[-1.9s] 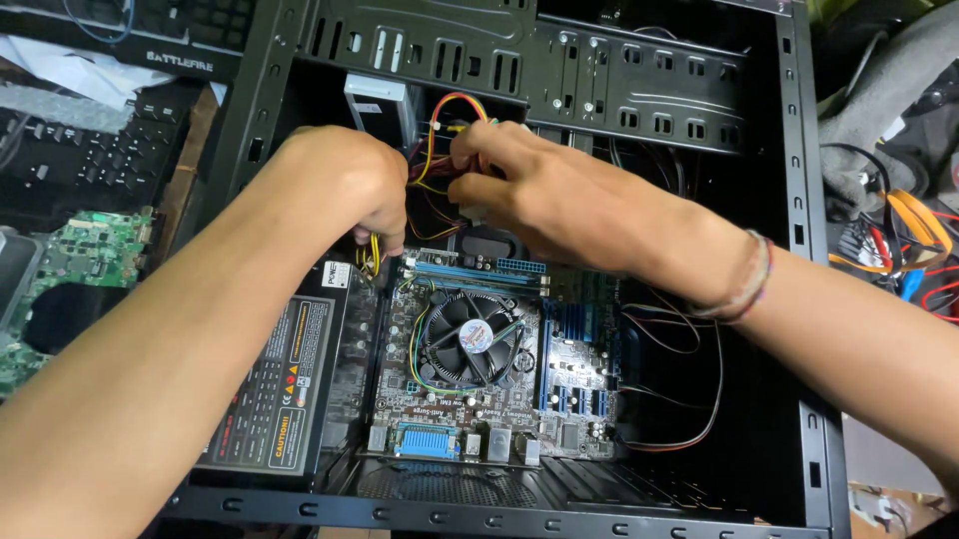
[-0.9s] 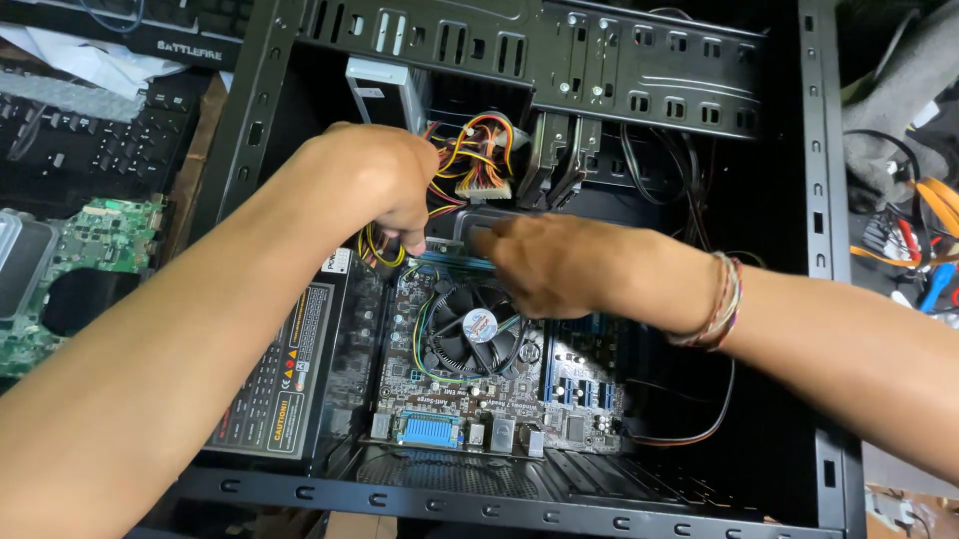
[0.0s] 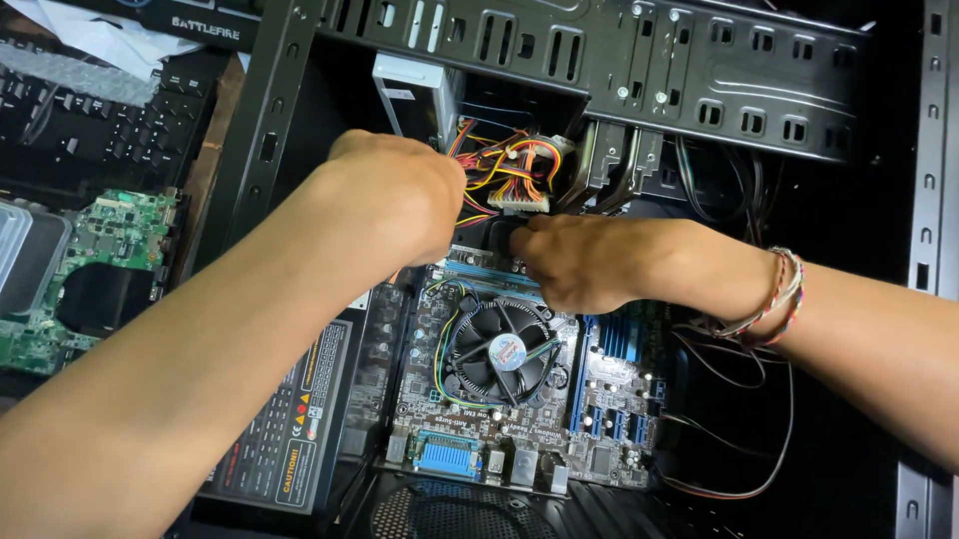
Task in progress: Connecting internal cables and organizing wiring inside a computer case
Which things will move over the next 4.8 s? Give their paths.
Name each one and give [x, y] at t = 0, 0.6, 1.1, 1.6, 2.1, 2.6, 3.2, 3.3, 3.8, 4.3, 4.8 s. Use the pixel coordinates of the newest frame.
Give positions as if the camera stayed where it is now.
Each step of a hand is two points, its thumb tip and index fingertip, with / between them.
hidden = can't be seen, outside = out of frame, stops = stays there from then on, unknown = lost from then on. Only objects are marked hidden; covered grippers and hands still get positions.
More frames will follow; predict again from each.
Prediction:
left hand: [411, 245]/[429, 217] [440, 284]/[432, 240] [449, 271]/[431, 243] [452, 269]/[438, 254] [477, 273]/[456, 254] [467, 251]/[496, 270] [472, 255]/[533, 246] [475, 257]/[525, 238] [473, 257]/[493, 268] [463, 246]/[460, 253] [422, 256]/[424, 252]
right hand: [535, 276]/[535, 269] [559, 295]/[571, 290] [561, 290]/[582, 290] [564, 295]/[589, 296] [557, 281]/[582, 284] [639, 273]/[649, 279] [706, 220]/[746, 237] [710, 227]/[735, 233] [677, 229]/[724, 246] [679, 244]/[715, 255] [653, 247]/[650, 259]

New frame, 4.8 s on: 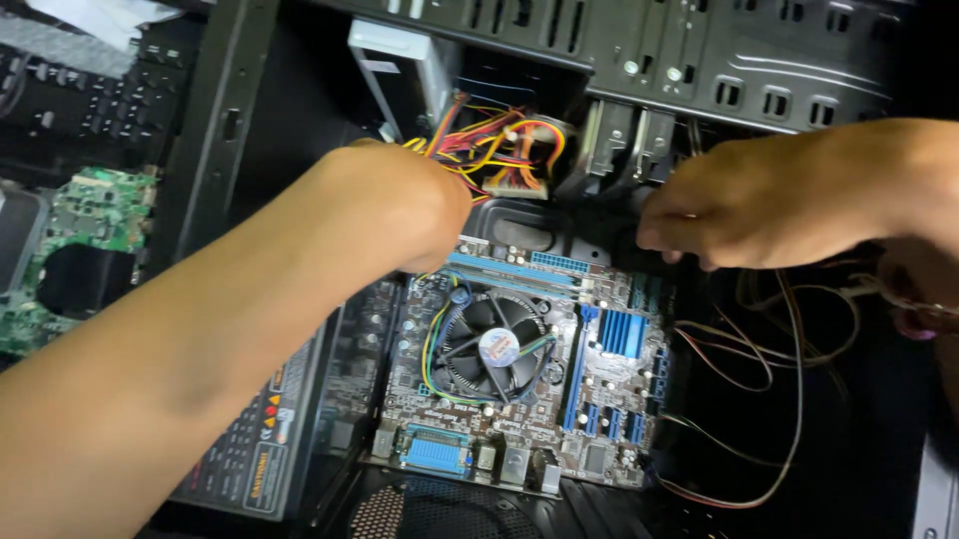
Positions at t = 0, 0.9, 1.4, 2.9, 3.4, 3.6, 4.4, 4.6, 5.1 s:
gray precision screwdriver: hidden hidden hidden hidden [880, 370] [904, 369] outside [725, 262] [668, 243]
left hand: [410, 247]/[414, 241] [450, 231]/[471, 204] [462, 241]/[498, 195] outside [873, 307]/[860, 285] [892, 321]/[872, 302] [846, 211]/[883, 228] [617, 246]/[611, 261] [558, 282]/[568, 263]
right hand: [660, 244]/[656, 256] [612, 276]/[617, 285] [604, 275]/[606, 288] outside [899, 412]/[927, 376] [814, 354]/[830, 333] outside [738, 330]/[725, 298] [657, 274]/[669, 266]

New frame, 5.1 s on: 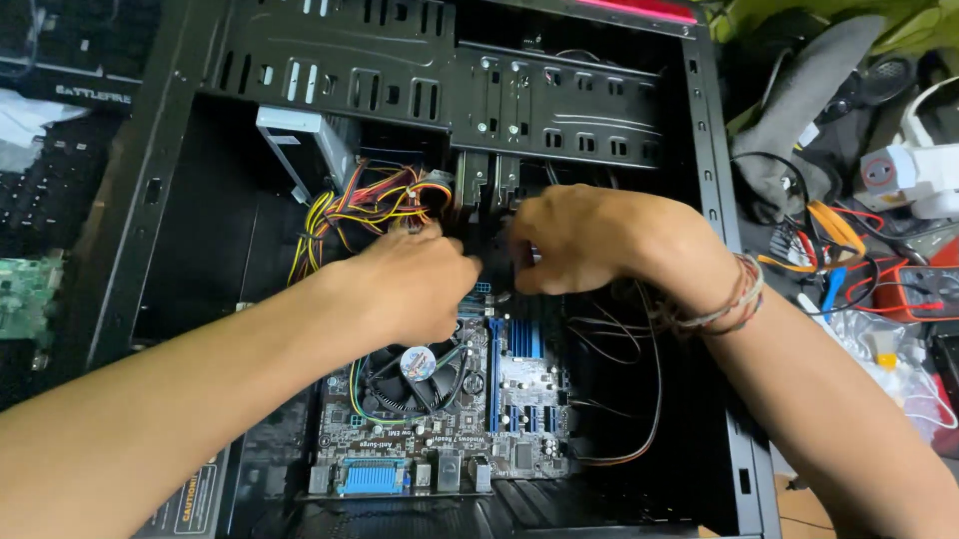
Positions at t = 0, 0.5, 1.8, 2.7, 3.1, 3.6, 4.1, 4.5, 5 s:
gray precision screwdriver: [524, 255] [527, 271] [506, 175] [553, 145] [559, 141] [571, 144] stops
left hand: [444, 299]/[455, 285] [410, 315]/[421, 290] [483, 176]/[481, 151] [501, 237]/[505, 150] [507, 230]/[518, 163] [511, 323]/[496, 312] [493, 322]/[474, 305] [484, 341]/[473, 313] [481, 341]/[474, 317]
right hand: [512, 277]/[527, 272] [516, 285]/[538, 286] [533, 218]/[557, 205] [583, 158]/[588, 137] [572, 132]/[600, 123] [567, 355]/[571, 346] [563, 401]/[559, 393] stops

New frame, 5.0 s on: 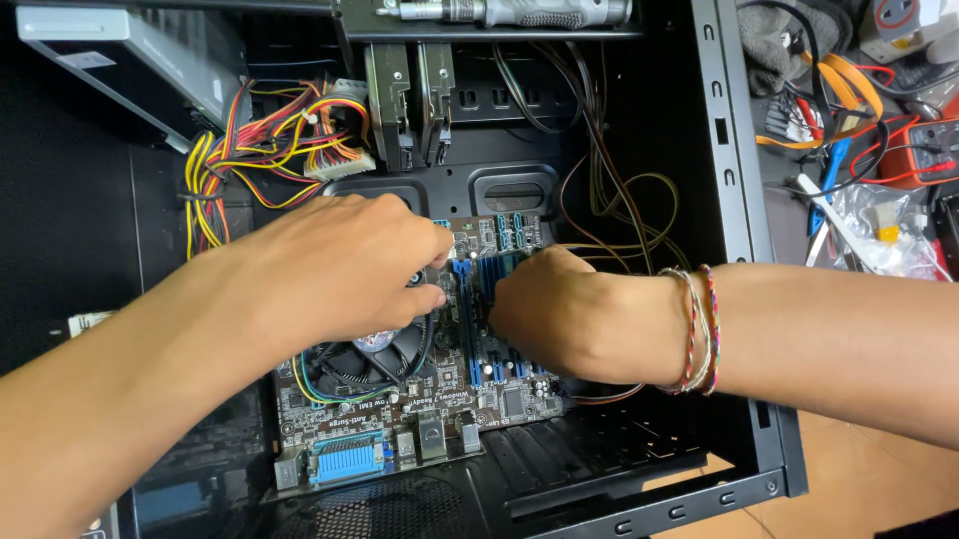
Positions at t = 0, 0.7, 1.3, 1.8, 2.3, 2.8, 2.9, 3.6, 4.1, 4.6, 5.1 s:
left hand: [432, 297]/[422, 268] [433, 297]/[420, 273] [437, 297]/[430, 269] [435, 298]/[428, 276] [432, 303]/[424, 278] [431, 294]/[425, 271] [430, 298]/[426, 274] [426, 346]/[445, 293] [492, 339]/[532, 324] [544, 349]/[532, 356] [556, 363]/[523, 369]
right hand: [546, 336]/[540, 333] [541, 326]/[535, 332] [542, 327]/[544, 328] [556, 335]/[559, 335] [548, 322]/[561, 331] [565, 345]/[565, 328] [560, 345]/[564, 334] [537, 330]/[563, 336] [779, 351]/[765, 307] [752, 348]/[727, 231] [746, 342]/[720, 243]

